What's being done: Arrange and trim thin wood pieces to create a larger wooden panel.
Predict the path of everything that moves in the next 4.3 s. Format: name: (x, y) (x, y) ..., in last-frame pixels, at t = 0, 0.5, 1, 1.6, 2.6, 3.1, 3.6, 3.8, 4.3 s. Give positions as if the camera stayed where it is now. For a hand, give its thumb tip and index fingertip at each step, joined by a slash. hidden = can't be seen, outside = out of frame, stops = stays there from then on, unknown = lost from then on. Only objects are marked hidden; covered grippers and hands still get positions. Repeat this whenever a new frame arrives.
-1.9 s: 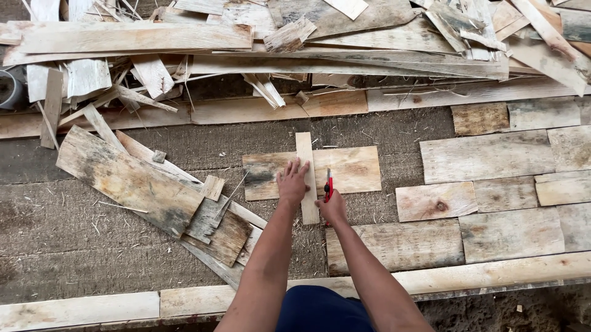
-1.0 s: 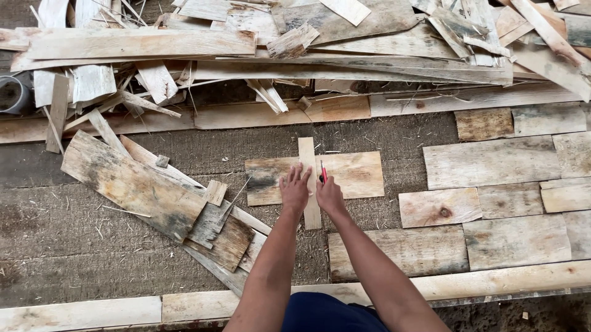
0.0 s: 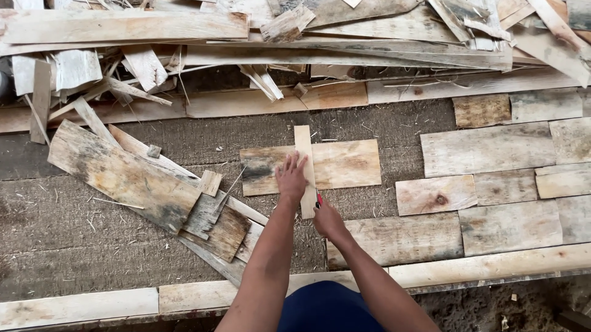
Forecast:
red utility knife: (319, 202) (322, 169) (315, 156) (316, 194) (316, 155) (315, 161) (319, 206) (322, 199) (317, 155)
right hand: (313, 209)/(321, 212) (314, 175)/(322, 180) (310, 161)/(317, 167) (308, 205)/(315, 210) (311, 161)/(318, 165) (305, 175)/(314, 174) (315, 212)/(322, 214) (312, 206)/(321, 210) (310, 163)/(317, 165)

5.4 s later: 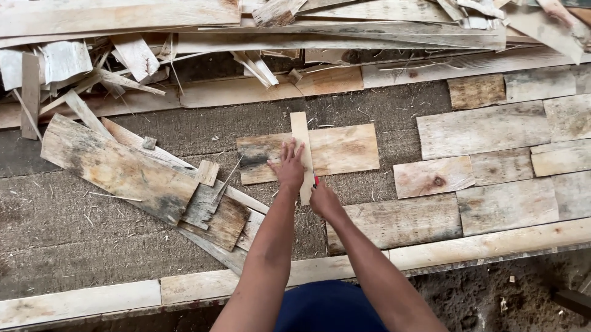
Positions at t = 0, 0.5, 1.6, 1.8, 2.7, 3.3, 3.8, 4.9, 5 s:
red utility knife: (316, 183) (346, 200) (348, 201) (360, 205) stops
narrow pale wood strip: (303, 159) (304, 157) (369, 228) stops
tan wood veneer sheet: (312, 153) (312, 153) (313, 156) (311, 157) (319, 187) (345, 227) (366, 236) (354, 201) (351, 205)
left hand: (304, 168)/(303, 144) (320, 180)/(298, 159) (297, 161)/(295, 139) (304, 163)/(301, 135) (315, 152)/(305, 162) (344, 187)/(332, 195) (364, 191)/(355, 209) (338, 186)/(324, 189) (337, 189)/(323, 196)
right hand: (309, 191)/(317, 193) (335, 203)/(338, 212) (352, 210)/(352, 198) (364, 187)/(368, 179) (405, 166)/(395, 174) (390, 191)/(389, 184) (380, 192)/(380, 201) (382, 200)/(389, 208) (383, 205)/(385, 208)

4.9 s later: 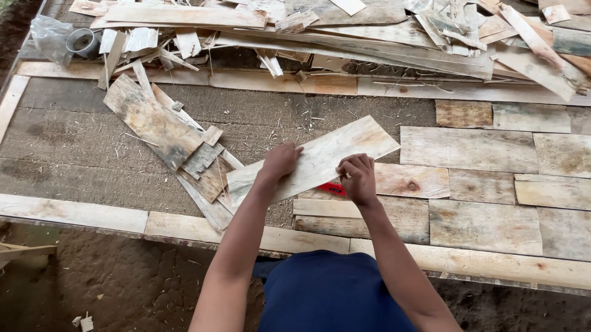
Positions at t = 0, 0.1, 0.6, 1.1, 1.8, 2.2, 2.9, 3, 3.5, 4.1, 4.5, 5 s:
tan wood veneer sheet: (313, 164) (310, 167) (301, 183) (318, 188) (317, 193) (320, 194) (322, 194) (322, 194) (323, 194) (323, 194) (354, 193) (354, 189)
gray-stained wood veneer piece: hidden hidden hidden hidden hidden hidden hidden hidden hidden hidden (297, 198) (235, 191)
left hand: (303, 150)/(294, 155) (301, 152)/(291, 160) (300, 160)/(290, 162) (317, 164)/(307, 167) (322, 158)/(310, 171) (323, 159)/(312, 171) (325, 161)/(315, 172) (325, 161)/(315, 173) (321, 160)/(308, 173) (321, 161)/(307, 174) (320, 156)/(311, 171) (272, 144)/(268, 142)
right hand: (338, 169)/(341, 174) (339, 175)/(338, 175) (358, 169)/(378, 164) (343, 155)/(348, 153) (340, 160)/(346, 178) (340, 161)/(348, 178) (341, 163)/(348, 179) (341, 163)/(349, 179) (342, 160)/(349, 178) (342, 161)/(349, 177) (345, 157)/(349, 172) (355, 152)/(357, 172)

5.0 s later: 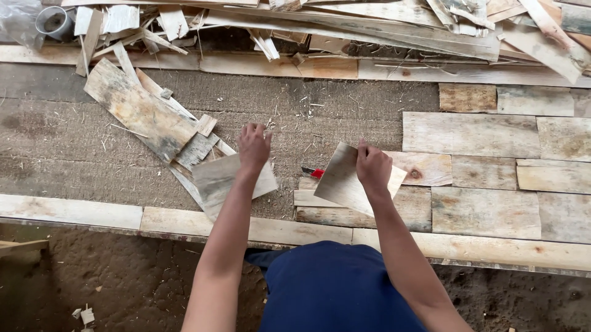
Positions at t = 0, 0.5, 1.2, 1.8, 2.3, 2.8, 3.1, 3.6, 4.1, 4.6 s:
red utility knife: (317, 173) (319, 173) (321, 172) (321, 160) (310, 108) (298, 105) (297, 109) (307, 130) (331, 153) (305, 166)
tan wood veneer sheet: (358, 180) (346, 176) (280, 149) (276, 138) (275, 136) (276, 140) (275, 139) (274, 137) (277, 140) (288, 131)
left hand: (271, 133)/(266, 131) (316, 170)/(315, 163) (266, 149)/(260, 138) (274, 137)/(260, 126) (297, 148)/(289, 120) (297, 151)/(289, 122) (297, 151)/(289, 122) (296, 149)/(288, 120) (284, 124)/(282, 122) (265, 140)/(250, 132)
right hand: (360, 142)/(361, 162) (345, 150)/(349, 155) (328, 181)/(331, 171) (326, 178)/(326, 169) (308, 125)/(311, 131) (297, 118)/(305, 123) (295, 122)/(303, 128) (304, 143)/(311, 147) (326, 157)/(333, 166) (326, 167)/(322, 165)

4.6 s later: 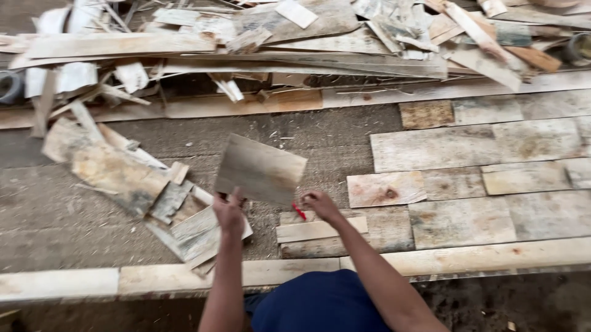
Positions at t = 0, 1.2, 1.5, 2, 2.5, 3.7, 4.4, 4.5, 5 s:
tan wood veneer sheet: (260, 171) (281, 242) (297, 243) (309, 226) (323, 209) (339, 154) stops
left hand: (238, 184)/(223, 178) (247, 239)/(246, 236) (256, 241)/(257, 224) (278, 234)/(274, 219) (296, 216)/(287, 203) (317, 158)/(308, 149) (318, 164)/(309, 151) stops
right hand: (305, 198)/(300, 196) (325, 249)/(319, 254) (330, 246)/(336, 237) (344, 234)/(350, 224) (358, 217)/(362, 209) (373, 152)/(372, 147) stops

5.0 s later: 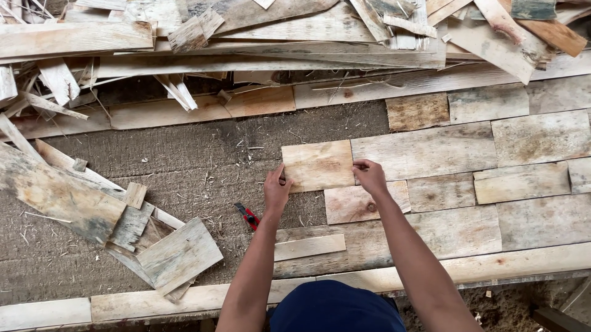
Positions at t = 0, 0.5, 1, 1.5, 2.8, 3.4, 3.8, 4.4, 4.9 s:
red utility knife: (249, 218) (249, 218) (249, 218) (249, 218) (255, 221) (257, 221) (209, 226) (179, 229) (145, 221)
narrow pale wood strip: (305, 247) (305, 247) (305, 247) (305, 247) (290, 250) (296, 249) (293, 248) (279, 240) (267, 225)
left hand: (292, 183)/(282, 165) (291, 183)/(281, 166) (293, 184)/(281, 166) (292, 183)/(281, 165) (264, 225)/(244, 229) (256, 234)/(253, 233) (204, 241)/(208, 233) (184, 249)/(173, 242) (165, 240)/(151, 239)
right hand: (353, 170)/(353, 163) (351, 172)/(354, 164) (344, 190)/(344, 185) (350, 180)/(355, 170) (308, 255)/(306, 233) (312, 254)/(307, 240) (310, 255)/(308, 237) (293, 262)/(304, 246) (278, 240)/(283, 230)

